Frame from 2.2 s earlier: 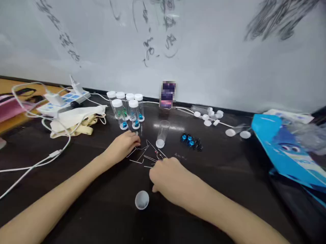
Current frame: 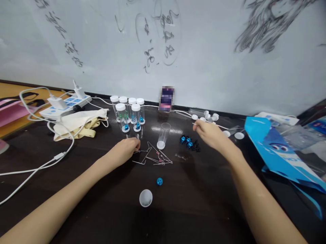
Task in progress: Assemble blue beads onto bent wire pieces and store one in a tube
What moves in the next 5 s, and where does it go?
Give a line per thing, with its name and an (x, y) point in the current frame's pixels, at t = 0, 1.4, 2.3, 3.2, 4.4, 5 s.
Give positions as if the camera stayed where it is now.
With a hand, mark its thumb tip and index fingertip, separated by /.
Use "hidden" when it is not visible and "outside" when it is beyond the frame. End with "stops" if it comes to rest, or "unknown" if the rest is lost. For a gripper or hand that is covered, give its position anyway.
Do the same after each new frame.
thin wire with small pale tip: hidden (177, 155) (170, 161) (175, 154) (163, 175) (165, 176)
left hand: (135, 147)/(136, 152) (151, 155)/(149, 157) (140, 150)/(138, 154) (153, 158)/(155, 164) (160, 188)/(163, 181) (161, 186)/(162, 180)
right hand: (198, 128)/(194, 131) (186, 151)/(182, 156) (177, 160)/(172, 163) (181, 152)/(178, 154) (166, 171)/(163, 178) (164, 176)/(160, 178)

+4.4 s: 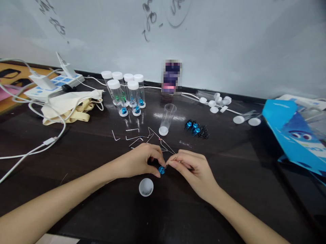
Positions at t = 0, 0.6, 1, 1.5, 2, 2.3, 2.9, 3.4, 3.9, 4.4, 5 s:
silver hex key: hidden hidden hidden (156, 203) (156, 191) (153, 191) (152, 193) (153, 192) (154, 190) (159, 180) (180, 166)
left hand: (162, 178)/(167, 171) (164, 175)/(165, 170) (158, 166)/(161, 154) (147, 201)/(156, 188) (145, 199)/(157, 188) (149, 204)/(158, 191) (149, 208)/(160, 194) (150, 208)/(160, 192) (148, 210)/(154, 187) (150, 208)/(154, 187) (156, 172)/(161, 162)
right hand: (170, 161)/(167, 168) (168, 166)/(163, 168) (198, 164)/(185, 162) (162, 195)/(161, 200) (166, 193)/(157, 197) (163, 191)/(157, 196) (161, 192)/(156, 201) (160, 191)/(156, 199) (163, 191)/(159, 199) (163, 180)/(165, 188) (182, 172)/(183, 172)

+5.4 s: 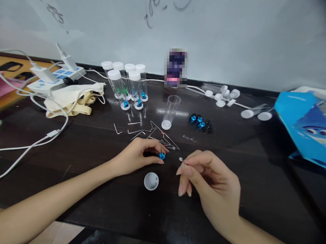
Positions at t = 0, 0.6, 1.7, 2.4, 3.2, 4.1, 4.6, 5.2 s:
round blue metal bead: (162, 156) (156, 155) (154, 153) (156, 157) (155, 158) (152, 152) (153, 157) (152, 154)
silver hex key: (182, 161) (169, 163) (167, 158) (166, 160) (165, 162) (165, 158) (167, 162) (166, 159)
thin wire with small pale tip: (165, 149) (155, 144) (151, 142) (158, 144) (158, 147) (152, 140) (157, 146) (153, 143)
left hand: (165, 163)/(166, 159) (160, 166)/(161, 156) (160, 166)/(158, 151) (162, 171)/(162, 159) (161, 164)/(164, 162) (159, 156)/(162, 157) (158, 164)/(161, 163) (160, 160)/(162, 160)
right hand: (184, 166)/(186, 170) (181, 166)/(175, 166) (179, 165)/(172, 165) (176, 166)/(169, 166) (175, 167)/(169, 171) (181, 171)/(172, 162) (175, 160)/(179, 176) (178, 166)/(171, 163)

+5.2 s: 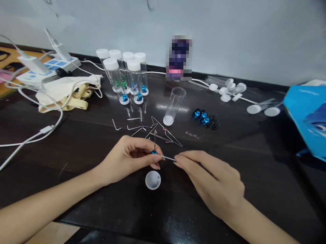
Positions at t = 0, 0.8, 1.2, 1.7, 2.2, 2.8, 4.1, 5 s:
right hand: (183, 166)/(175, 162) (180, 164)/(170, 159) (181, 162)/(172, 159) (185, 164)/(173, 160) (174, 168)/(169, 157) (180, 160)/(174, 151) (178, 158)/(175, 168) (172, 164)/(167, 154)

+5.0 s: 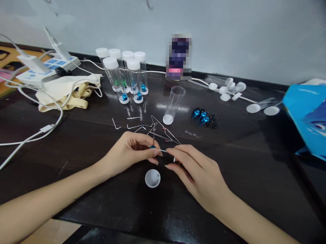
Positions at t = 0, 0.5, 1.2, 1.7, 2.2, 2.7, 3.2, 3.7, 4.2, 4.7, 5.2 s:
round blue metal bead: (153, 148) (154, 150) (156, 153) (152, 137) (156, 144) (157, 146) (163, 142) (167, 141) stops
thin wire with small pale tip: (154, 136) (156, 138) (159, 141) (143, 127) (145, 136) (143, 138) (150, 137) (153, 136) stops
black clip piece: (214, 121) (214, 121) (214, 121) (214, 121) (214, 121) (216, 121) (214, 123) (184, 140) (180, 142) (179, 144) (179, 144)
left hand: (161, 153)/(163, 153) (164, 156)/(165, 156) (165, 160)/(166, 159) (153, 134)/(157, 133) (157, 143)/(157, 139) (158, 146)/(157, 142) (166, 143)/(165, 137) (169, 144)/(168, 136) (170, 147)/(169, 138) stops
right hand: (172, 162)/(166, 152) (175, 159)/(171, 156) (180, 158)/(170, 163) (179, 151)/(177, 156) (184, 142)/(182, 143) (221, 123)/(221, 125) (219, 121)/(220, 122) (180, 140)/(175, 131) (183, 144)/(179, 138) (181, 148)/(181, 144) (181, 148)/(180, 145)

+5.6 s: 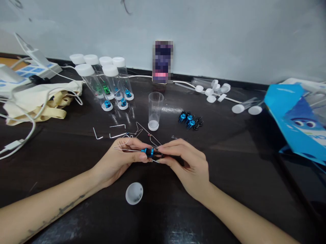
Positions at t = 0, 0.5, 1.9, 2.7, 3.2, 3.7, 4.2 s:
round blue metal bead: (148, 152) (148, 152) (148, 157) (148, 160) (149, 164) (147, 152) (147, 155)
thin wire with small pale tip: (130, 150) (129, 152) (127, 156) (127, 158) (128, 160) (129, 151) (127, 153)
black clip piece: (158, 154) (158, 154) (158, 157) (158, 158) (161, 164) (158, 153) (158, 155)
left hand: (149, 157)/(148, 148) (149, 159)/(148, 150) (149, 164)/(149, 153) (148, 170)/(151, 157) (150, 172)/(153, 160) (148, 159)/(147, 149) (148, 162)/(149, 151)

